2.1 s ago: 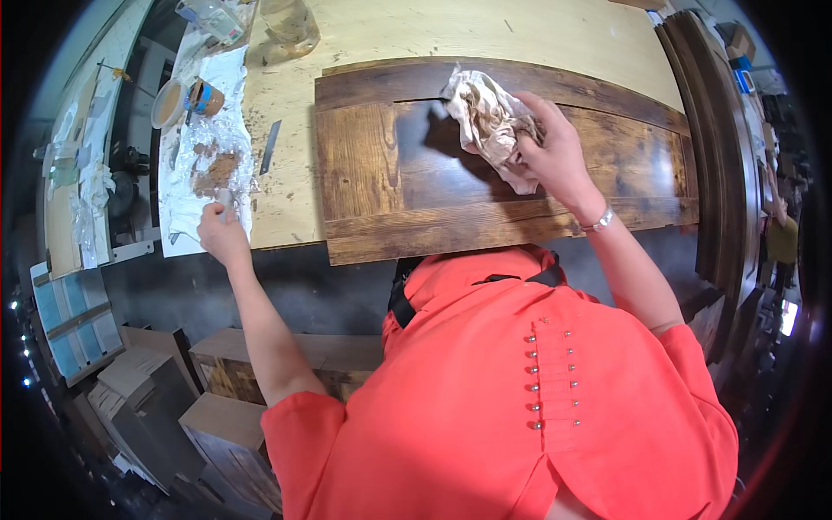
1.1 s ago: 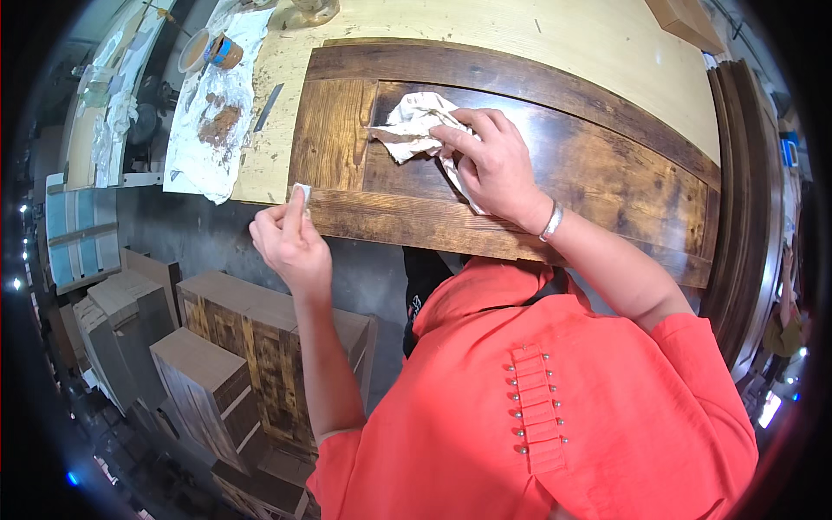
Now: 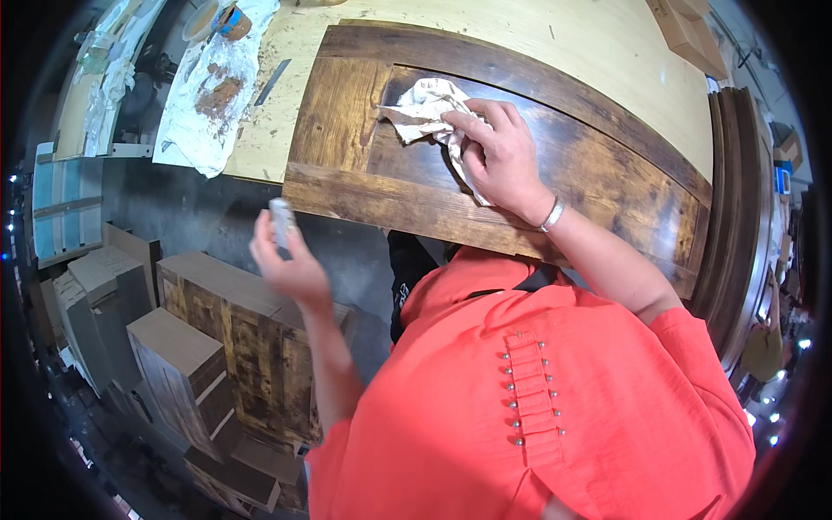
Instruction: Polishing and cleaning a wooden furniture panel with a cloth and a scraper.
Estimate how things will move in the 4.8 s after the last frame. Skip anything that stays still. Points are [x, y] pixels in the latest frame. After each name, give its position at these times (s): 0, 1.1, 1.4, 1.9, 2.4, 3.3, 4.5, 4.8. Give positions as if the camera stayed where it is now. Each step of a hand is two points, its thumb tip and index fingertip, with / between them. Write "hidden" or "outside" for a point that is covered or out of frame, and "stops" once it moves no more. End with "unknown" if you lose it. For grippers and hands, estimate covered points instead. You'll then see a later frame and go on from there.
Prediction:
stained white cloth: [429, 114] [296, 196] [285, 171] [293, 169] [511, 200] [286, 189] [300, 170] [297, 165]
small folded gray sandpaper: [279, 221] [204, 156] hidden hidden hidden [215, 142] stops
left hand: [291, 233]/[270, 215] [210, 160]/[202, 157] [319, 36]/[323, 17] [404, 43]/[417, 21] [408, 70]/[422, 38] [287, 169]/[287, 160] [296, 206]/[306, 192] [300, 168]/[293, 136]
right hand: [471, 141]/[452, 120] [330, 231]/[309, 208] [286, 213]/[282, 187] [306, 215]/[298, 185] [519, 234]/[535, 210] [481, 250]/[511, 214] [484, 245]/[516, 216] [416, 247]/[456, 180]

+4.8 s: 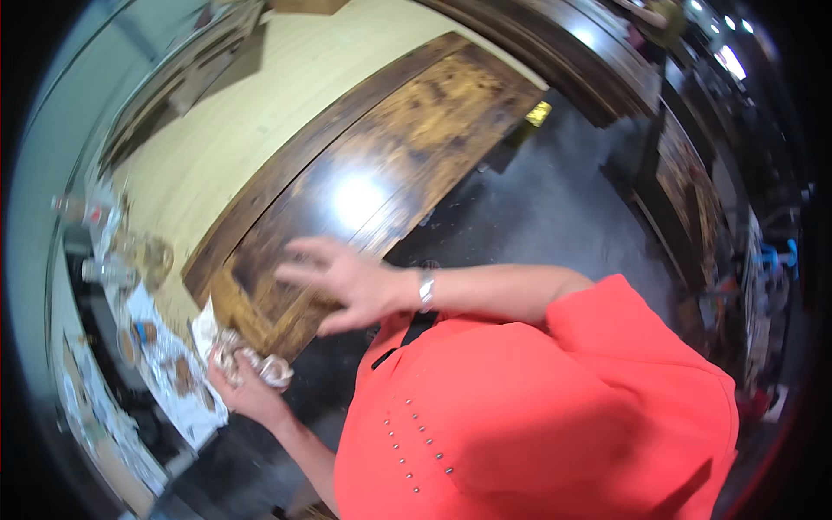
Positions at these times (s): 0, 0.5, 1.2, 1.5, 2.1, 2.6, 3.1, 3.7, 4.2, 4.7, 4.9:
stained white cloth: [241, 354] [413, 152] [424, 130] [493, 83] [409, 93] [379, 99] [314, 163] [325, 159] [227, 374] [195, 338] [177, 316]
dark brown wooden panel: [364, 188] [364, 188] [364, 188] [364, 188] [364, 188] [364, 188] [364, 188] [391, 188] [361, 195] [364, 186] [369, 176]
left hand: [243, 353]/[223, 343] [282, 278]/[267, 262] [282, 286]/[271, 267] [270, 303]/[259, 285] [447, 115]/[439, 83] [408, 116]/[393, 95] [338, 155]/[316, 141] [360, 168]/[358, 148] [205, 322]/[197, 313] [173, 315]/[176, 320] [152, 286]/[157, 293]
right hand: [326, 321]/[287, 271] [438, 185]/[433, 169] [431, 170]/[425, 160] [501, 103]/[495, 93] [479, 83]/[492, 71] [474, 85]/[488, 76] [475, 84]/[490, 77] [486, 85]/[500, 75] [480, 80]/[494, 74] [487, 46]/[489, 54] [504, 36]/[497, 43]

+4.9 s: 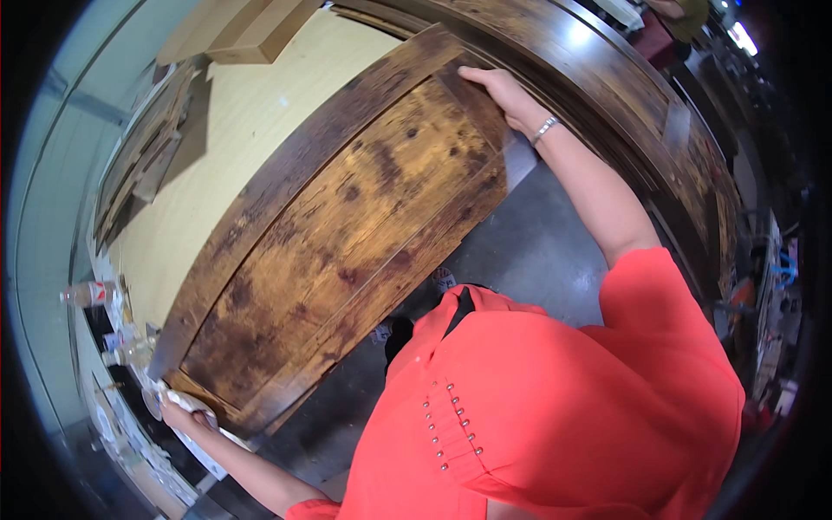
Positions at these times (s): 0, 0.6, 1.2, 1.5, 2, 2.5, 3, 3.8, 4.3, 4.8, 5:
stained white cloth: [186, 404] [244, 281] [208, 421] [208, 417] [206, 417] [207, 413] [219, 412] [220, 406] [284, 309] [269, 345] [269, 387]
dark brown wooden panel: [341, 234] [345, 238] [317, 267] [301, 278] [296, 286] [292, 287] [316, 276] [361, 264] [356, 263] stops
left hand: [160, 387]/[167, 387] [288, 275]/[251, 252] [182, 405]/[179, 403] [182, 398]/[182, 400] [178, 396]/[180, 403] [175, 391]/[182, 399] [184, 391]/[192, 397] [194, 386]/[186, 391] [307, 320]/[304, 296] [305, 342]/[276, 324] [290, 395]/[274, 379]
right hand: [459, 72]/[453, 80] [489, 71]/[481, 71] [503, 52]/[490, 57] [512, 44]/[500, 50] [517, 47]/[508, 55] [518, 41]/[505, 48] [483, 44]/[486, 56] [467, 73]/[486, 85] [462, 72]/[482, 81] [458, 75]/[482, 88] [458, 73]/[478, 93]

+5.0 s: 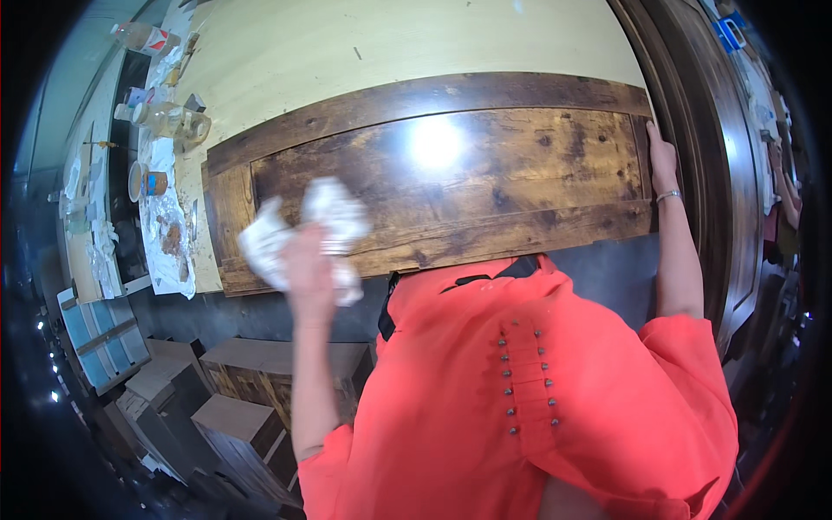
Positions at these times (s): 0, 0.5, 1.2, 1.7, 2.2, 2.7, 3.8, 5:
stained white cloth: [306, 238] [466, 209] [195, 249] [199, 237] [165, 228] [176, 196] [393, 156] [407, 205]
dark brown wooden panel: [449, 175] [439, 174] [450, 142] [465, 132] [463, 119] [460, 121] [432, 146] [412, 140]
left hand: [322, 259]/[318, 233] [485, 237]/[495, 213] [186, 241]/[182, 234] [181, 228]/[170, 224] [136, 206]/[149, 203] [153, 184]/[155, 190] [389, 174]/[370, 134] [135, 173]/[141, 173]
right hand: [647, 122]/[644, 146] [641, 117]/[641, 137] [689, 110]/[676, 105] [701, 135]/[685, 145] [693, 133]/[680, 152] [668, 116]/[659, 114] [628, 106]/[622, 110] [690, 106]/[680, 99]

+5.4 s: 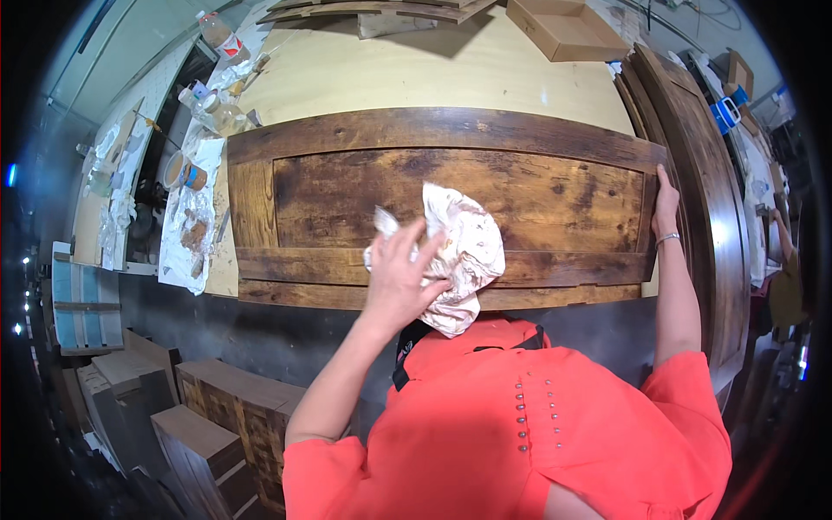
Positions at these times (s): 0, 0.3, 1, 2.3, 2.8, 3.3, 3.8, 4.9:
stained white cloth: [452, 253] [437, 244] [431, 215] [394, 173] [388, 184] [387, 186] [387, 188] [375, 188]
dark brown wooden panel: [462, 199] [466, 209] [366, 233] stops
putty-coated metal scraper blade: hidden hidden hidden [189, 173] [189, 173] [187, 179] [195, 177] [275, 171]
left hand: [433, 275]/[430, 233] [413, 245]/[417, 226] [375, 215]/[376, 196] [200, 274]/[196, 265] [193, 250]/[191, 245] [188, 191]/[183, 186] [192, 190]/[193, 185] [269, 160]/[276, 152]
right hand: [658, 166]/[651, 172] [642, 171]/[642, 187] [406, 236]/[403, 189] [354, 152]/[365, 139] [347, 159]/[354, 153] stops

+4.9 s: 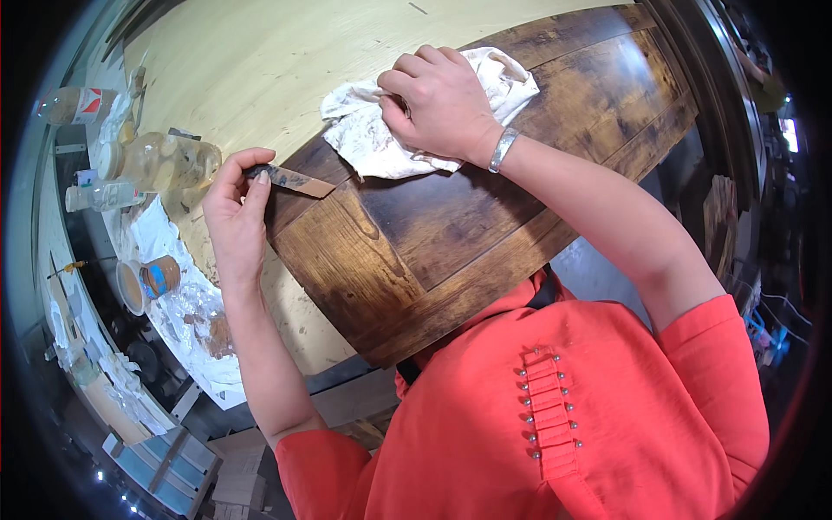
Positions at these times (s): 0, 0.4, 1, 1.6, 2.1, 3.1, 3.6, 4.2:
stained white cloth: [410, 120] [412, 116] [410, 116] [409, 115] [412, 115] [425, 103] [421, 103] [419, 104]
putty-coated metal scraper blade: [294, 181] [301, 176] [295, 179] [296, 206] [309, 202] [226, 353] [224, 345] [225, 337]
left hand: [265, 174]/[268, 154] [271, 169]/[277, 150] [267, 169]/[273, 148] [267, 224]/[265, 211] [284, 224]/[280, 214] [228, 361]/[224, 358] [223, 351]/[219, 349] [221, 345]/[220, 343]
right hand: [392, 99]/[394, 91] [390, 97]/[397, 91] [387, 97]/[396, 91] [388, 96]/[397, 90] [389, 94]/[399, 90] [397, 85]/[405, 77] stops

